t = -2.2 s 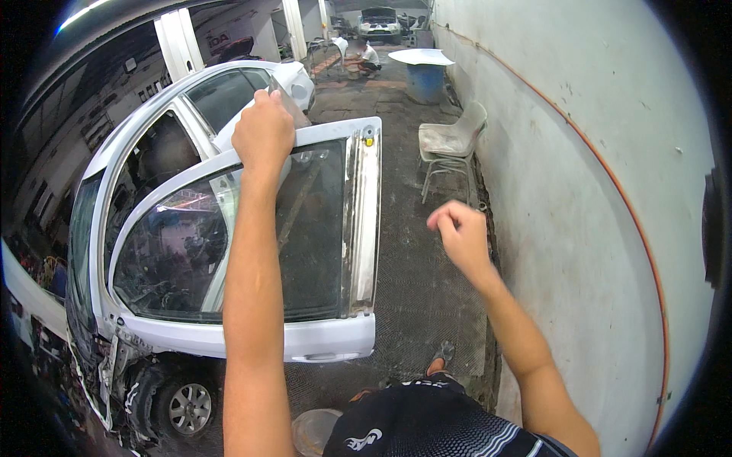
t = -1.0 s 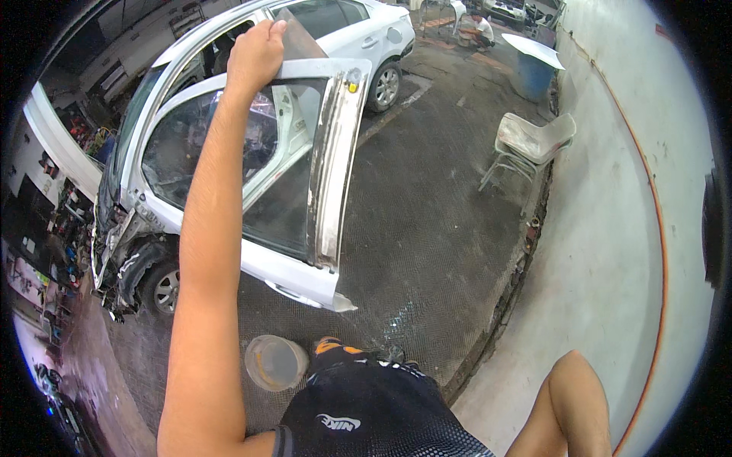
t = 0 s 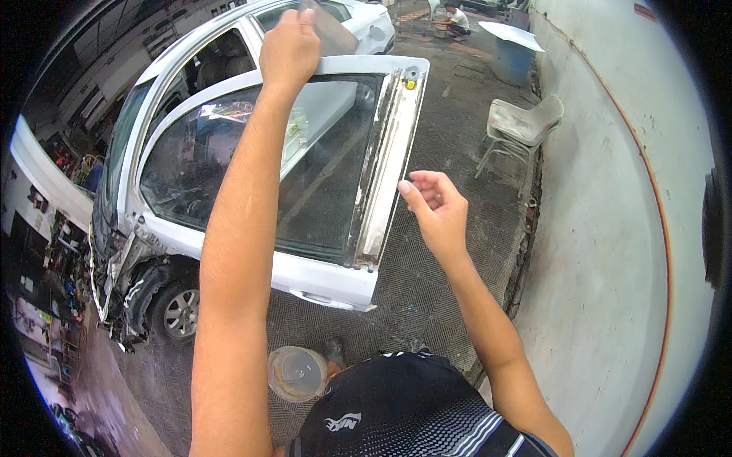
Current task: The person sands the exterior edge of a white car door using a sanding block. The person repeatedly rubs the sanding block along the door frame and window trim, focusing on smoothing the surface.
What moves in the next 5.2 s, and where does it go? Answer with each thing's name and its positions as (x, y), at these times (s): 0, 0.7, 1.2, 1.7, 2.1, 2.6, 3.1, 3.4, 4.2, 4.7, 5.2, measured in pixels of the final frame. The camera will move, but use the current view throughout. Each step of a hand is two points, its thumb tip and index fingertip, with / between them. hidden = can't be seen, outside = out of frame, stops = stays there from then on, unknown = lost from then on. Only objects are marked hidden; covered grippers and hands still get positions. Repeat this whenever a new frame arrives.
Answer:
flat gray rectangular sanding sheet/scraper: (327, 31) (337, 269) (345, 238) (365, 226) (373, 218) (374, 207) (365, 205) (368, 199) (348, 234) (334, 256) (372, 249)
left hand: (309, 12)/(299, 27) (336, 263)/(332, 258) (352, 224)/(346, 213) (372, 214)/(369, 208) (380, 207)/(376, 200) (376, 200)/(374, 195) (373, 193)/(368, 187) (377, 188)/(371, 181) (352, 223)/(348, 215) (338, 249)/(335, 241) (373, 241)/(371, 232)
right hand: (403, 185)/(409, 179) (374, 254)/(383, 237) (422, 209)/(423, 201) (401, 203)/(400, 194) (401, 201)/(401, 196) (399, 195)/(397, 195) (396, 188)/(393, 190) (394, 186)/(391, 192) (407, 183)/(413, 185) (423, 197)/(426, 195) (396, 228)/(398, 222)

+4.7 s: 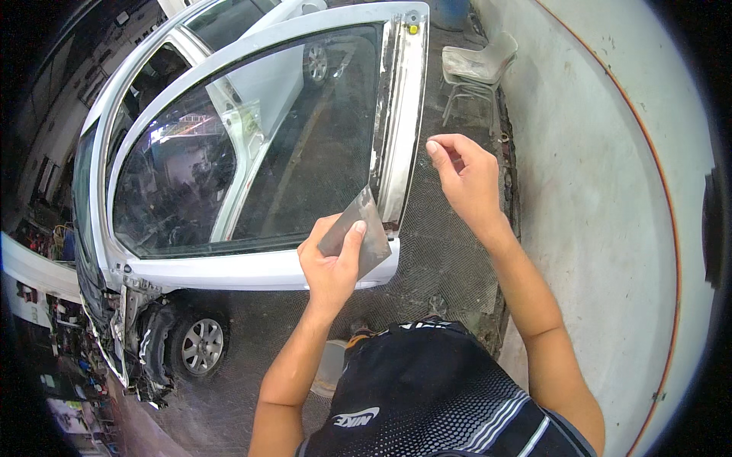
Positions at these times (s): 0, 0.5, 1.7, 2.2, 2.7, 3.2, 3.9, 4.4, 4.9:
flat gray rectangular sanding sheet/scraper: (356, 234) (389, 215) (389, 203) (384, 192) (380, 193) (382, 178) (383, 157) (384, 168) (378, 171)
left hand: (359, 225)/(352, 217) (388, 206)/(383, 198) (387, 193)/(382, 186) (382, 176)/(377, 170) (380, 176)/(372, 172) (381, 163)/(374, 159) (385, 153)/(379, 151) (388, 158)/(377, 155) (380, 156)/(374, 154)
right hand: (432, 146)/(433, 144) (408, 186)/(406, 180) (404, 183)/(401, 182) (400, 176)/(398, 173) (398, 185)/(394, 178) (400, 186)/(393, 175) (407, 181)/(399, 172) stops

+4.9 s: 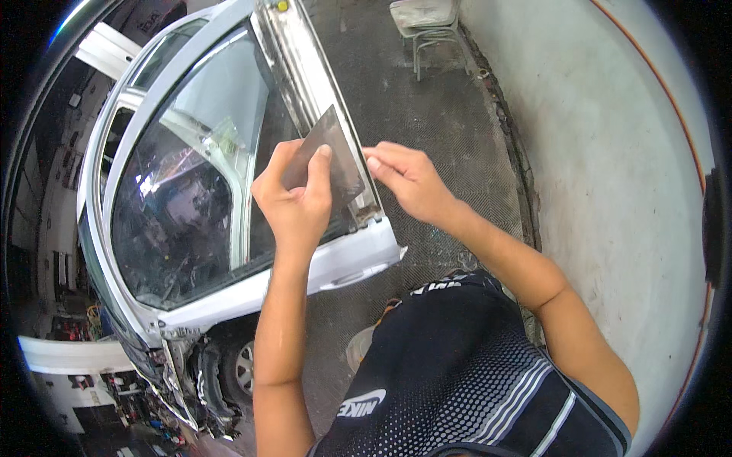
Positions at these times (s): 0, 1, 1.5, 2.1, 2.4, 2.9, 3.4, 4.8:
flat gray rectangular sanding sheet/scraper: (325, 160) (327, 157) (332, 169) (296, 193) (323, 230) (332, 272) (340, 293) (352, 304)
left hand: (320, 144)/(315, 144) (322, 142)/(315, 143) (331, 148)/(321, 149) (294, 183)/(281, 182) (316, 228)/(307, 226) (328, 269)/(322, 268) (332, 288)/(329, 288) (344, 297)/(340, 298)
right hand: (372, 155)/(359, 147) (375, 149)/(360, 144) (384, 144)/(365, 145) (375, 148)/(371, 130) (360, 140)/(363, 125) (371, 136)/(379, 133) (450, 125)/(451, 136) (450, 86)/(456, 87)

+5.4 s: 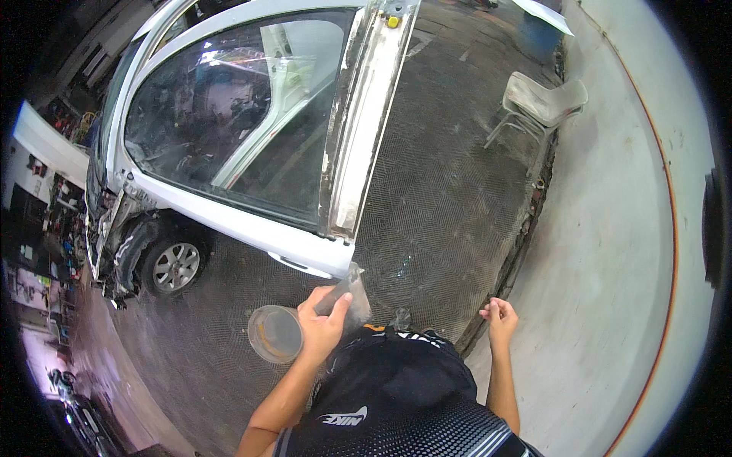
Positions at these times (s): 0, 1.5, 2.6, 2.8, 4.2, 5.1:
flat gray rectangular sanding sheet/scraper: (345, 298) (306, 278) (274, 286) (273, 283) (288, 286) (299, 284)
left hand: (347, 295)/(341, 291) (309, 277)/(304, 256) (274, 283)/(270, 265) (274, 281)/(270, 264) (289, 282)/(286, 265) (301, 281)/(299, 262)
right hand: (494, 300)/(491, 298) (395, 184)/(405, 173) (431, 202)/(441, 212) (432, 198)/(439, 194) (439, 216)/(444, 220) (492, 270)/(503, 263)

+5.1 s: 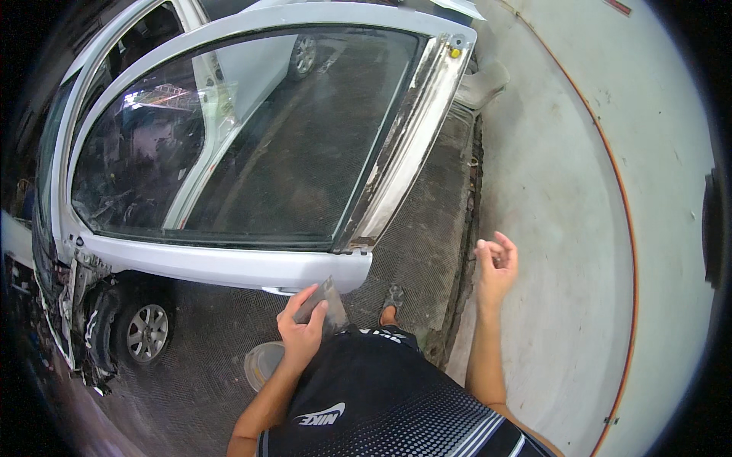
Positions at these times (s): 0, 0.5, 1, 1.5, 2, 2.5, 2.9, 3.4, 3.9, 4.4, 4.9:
flat gray rectangular sanding sheet/scraper: (323, 308) (321, 306) (314, 309) (336, 266) (392, 208) (394, 204) (388, 190) (384, 195) (377, 188) (366, 226) (358, 244)
left hand: (323, 305)/(314, 287) (320, 303)/(311, 286) (313, 302)/(302, 287) (332, 255)/(320, 235) (391, 191)/(385, 171) (393, 182)/(389, 165) (392, 178)/(389, 161) (387, 176)/(384, 162) (379, 175)/(374, 157) (363, 214)/(354, 195) (359, 232)/(352, 215)
right hand: (491, 240)/(495, 232) (465, 212)/(460, 208) (415, 156)/(411, 154) (414, 148)/(407, 148) (406, 174)/(399, 170) (405, 177)/(398, 172) (404, 172)/(397, 169) (403, 167)/(395, 171) (406, 162)/(392, 168) (412, 189)/(410, 178) (456, 206)/(455, 205)

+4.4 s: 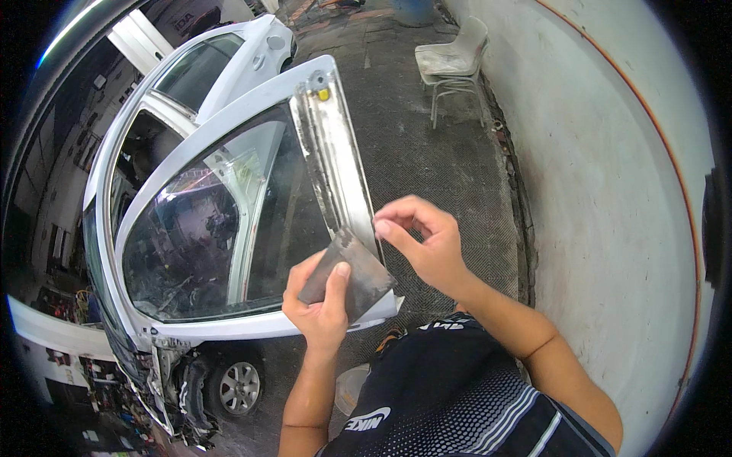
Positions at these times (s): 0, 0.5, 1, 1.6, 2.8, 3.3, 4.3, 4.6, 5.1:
flat gray rectangular sanding sheet/scraper: (348, 275) (350, 291) (345, 291) (352, 261) (357, 232) (349, 277) (353, 303) (351, 307) (350, 300)
left hand: (341, 265)/(328, 252) (348, 280)/(337, 266) (338, 281)/(326, 268) (352, 251)/(345, 236) (352, 236)/(347, 222) (344, 268)/(333, 256) (348, 297)/(339, 285) (345, 298)/(337, 287) (346, 292)/(336, 281)
right hand: (382, 223)/(378, 211) (451, 210)/(452, 207) (366, 193)/(362, 191) (375, 228)/(369, 221) (375, 227)/(369, 223) (386, 224)/(383, 212) (408, 201)/(414, 201) (495, 204)/(493, 198) (531, 214)/(532, 204)

